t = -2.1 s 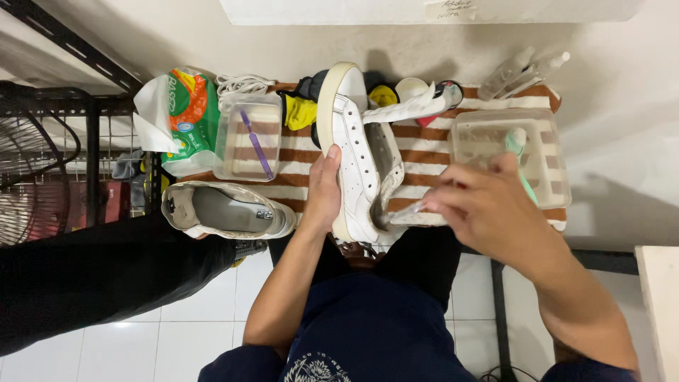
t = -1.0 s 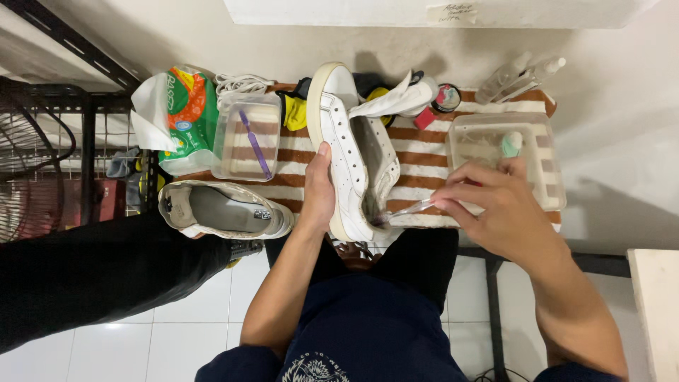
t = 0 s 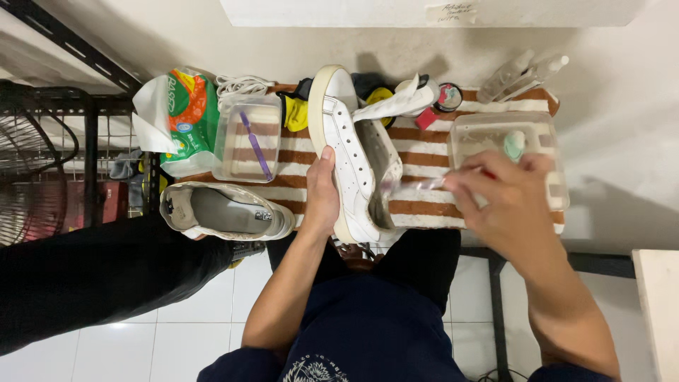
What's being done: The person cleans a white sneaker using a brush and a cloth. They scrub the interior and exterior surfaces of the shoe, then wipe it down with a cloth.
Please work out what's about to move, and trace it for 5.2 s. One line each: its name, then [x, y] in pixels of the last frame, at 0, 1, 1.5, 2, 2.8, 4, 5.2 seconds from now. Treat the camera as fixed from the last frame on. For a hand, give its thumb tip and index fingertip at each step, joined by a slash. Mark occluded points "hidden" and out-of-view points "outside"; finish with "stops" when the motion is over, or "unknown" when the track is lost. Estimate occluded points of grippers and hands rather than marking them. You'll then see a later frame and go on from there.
white leather sneaker: [353, 155] [351, 150] [346, 150] [344, 150] [347, 148] [349, 136] [383, 151]
clear toothbrush with red grip: [437, 183] [430, 196] [438, 184] [441, 187] [424, 206] [559, 165] [443, 141]
left hand: [326, 149]/[351, 147] [322, 145]/[346, 135] [309, 129]/[342, 144] [307, 130]/[341, 144] [311, 131]/[344, 139] [313, 133]/[339, 116] [356, 137]/[378, 132]
right hand: [448, 180]/[447, 187] [445, 194]/[443, 197] [456, 178]/[456, 181] [452, 182]/[454, 183] [431, 201]/[432, 204] [577, 174]/[577, 170] [487, 156]/[453, 138]

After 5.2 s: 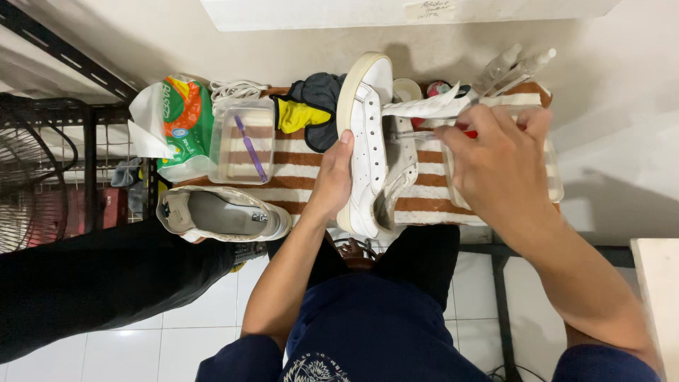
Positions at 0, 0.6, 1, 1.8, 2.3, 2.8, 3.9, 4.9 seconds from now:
white leather sneaker: [375, 146] [372, 145] [363, 134] [352, 127] [341, 129] [344, 129] [341, 132] [310, 144]
clear toothbrush with red grip: [433, 134] [442, 131] [415, 188] [426, 163] [434, 159] [419, 167] [411, 187] [425, 180]
left hand: [346, 133]/[369, 128] [344, 133]/[369, 131] [336, 127]/[356, 119] [322, 134]/[338, 117] [310, 137]/[333, 136] [314, 142]/[339, 141] [314, 157]/[332, 140] [310, 170]/[319, 142]
right hand: [476, 148]/[442, 130] [456, 135]/[437, 129] [421, 187]/[418, 192] [445, 162]/[441, 171] [459, 155]/[447, 165] [439, 172]/[427, 179] [428, 191]/[420, 193] [442, 180]/[438, 179]

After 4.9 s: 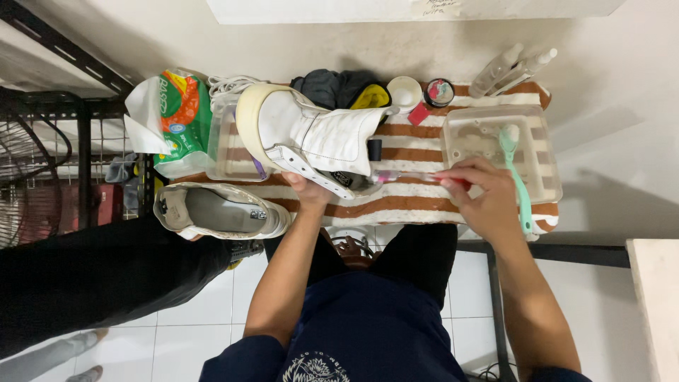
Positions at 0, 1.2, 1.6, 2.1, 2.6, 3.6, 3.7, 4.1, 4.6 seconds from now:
white leather sneaker: [308, 141] [330, 135] [333, 130] [324, 130] [322, 131] [337, 135] [338, 135] [342, 134] [344, 148]
clear toothbrush with red grip: [424, 178] [427, 162] [407, 182] [415, 182] [413, 188] [433, 158] [435, 159] [447, 146] [416, 148]
left hand: [308, 167]/[317, 139] [311, 169]/[320, 136] [312, 161]/[324, 139] [297, 149]/[324, 139] [292, 144]/[313, 120] [302, 129]/[317, 118] [303, 128]/[315, 119] [314, 128]/[333, 125] [298, 162]/[335, 126]
right hand: [441, 179]/[437, 177] [447, 168]/[428, 170] [432, 185]/[417, 190] [439, 177]/[429, 185] [432, 178]/[426, 184] [460, 150]/[451, 160] [460, 153]/[451, 163] [473, 136]/[466, 153] [420, 176]/[415, 155]

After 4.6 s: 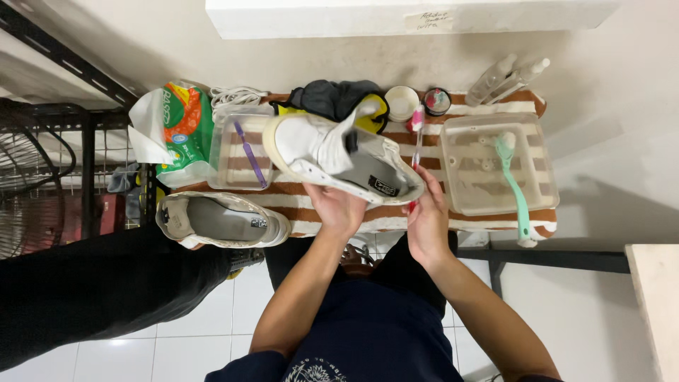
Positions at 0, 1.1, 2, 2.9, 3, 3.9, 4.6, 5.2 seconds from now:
white leather sneaker: [345, 160] [349, 187] [363, 195] [361, 191] [360, 192] [360, 190] [358, 188] [359, 184]
clear toothbrush with red grip: [416, 160] [510, 172] [441, 164] [413, 187] [435, 161] [409, 197] [428, 168] [422, 179]
left hand: [301, 174]/[337, 139] [314, 178]/[343, 164] [337, 169]/[369, 172] [338, 168]/[368, 170] [334, 166]/[363, 169] [336, 169]/[366, 172] [334, 162]/[365, 162] [340, 171]/[359, 137]
right hand: [420, 187]/[415, 167] [528, 181]/[522, 170] [446, 161]/[449, 165] [415, 189]/[419, 192] [442, 157]/[446, 161] [406, 193]/[410, 196] [434, 165]/[440, 169] [422, 179]/[430, 183]

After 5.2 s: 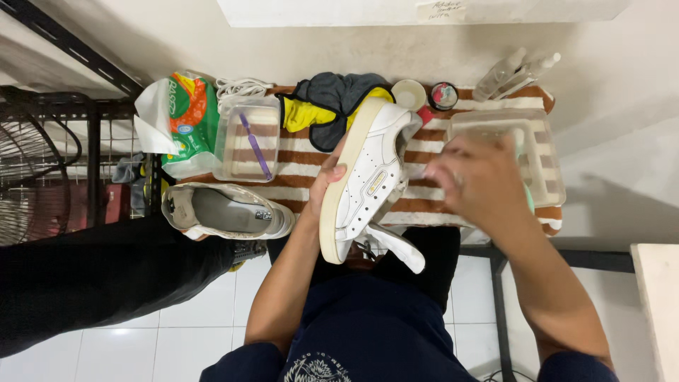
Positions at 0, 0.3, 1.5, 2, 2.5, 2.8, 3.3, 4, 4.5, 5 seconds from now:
white leather sneaker: [364, 177] [364, 178] [364, 183] [364, 178] [365, 179] [361, 172] [355, 169] stops
clear toothbrush with red grip: [429, 173] [422, 181] [424, 180] [413, 192] [410, 194] [410, 193] [413, 199] [435, 173] stops
left hand: [346, 163]/[365, 129] [350, 158]/[378, 135] [338, 156]/[369, 141] [343, 160]/[363, 128] [342, 159]/[369, 132] [337, 163]/[358, 125] [328, 162]/[341, 118] [324, 167]/[333, 122] stops
right hand: [428, 173]/[436, 177] [424, 177]/[427, 180] [426, 175]/[430, 182] [414, 190]/[419, 194] [409, 193]/[417, 198] [414, 190]/[419, 193] [419, 194]/[425, 197] [453, 171]/[456, 175] stops

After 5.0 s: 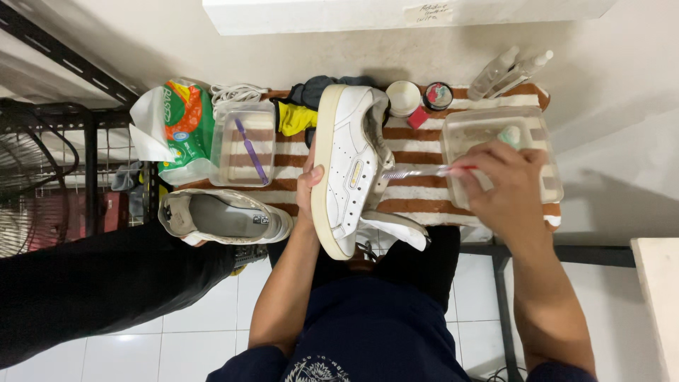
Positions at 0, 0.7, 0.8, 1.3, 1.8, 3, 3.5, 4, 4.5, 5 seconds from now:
white leather sneaker: [350, 170] [348, 167] [348, 167] [324, 164] [337, 170] [356, 183] [356, 182] [362, 179] stops
clear toothbrush with red grip: [433, 171] [424, 191] [430, 178] [515, 154] [527, 163] [425, 150] [433, 158] [409, 189] [404, 196] [430, 165]
left hand: [320, 168]/[325, 121] [322, 179]/[315, 121] [320, 182]/[313, 127] [291, 168]/[309, 133] [289, 153]/[324, 133] [327, 158]/[362, 155] [331, 156]/[363, 154] [341, 163]/[362, 154] stops
right hand: [452, 168]/[454, 171] [428, 192]/[429, 194] [448, 176]/[449, 177] [533, 161]/[530, 160] [543, 165]/[545, 167] [433, 147]/[437, 149] [435, 156]/[443, 155] [406, 189]/[417, 190] [405, 197]/[412, 197] [434, 164]/[442, 166]

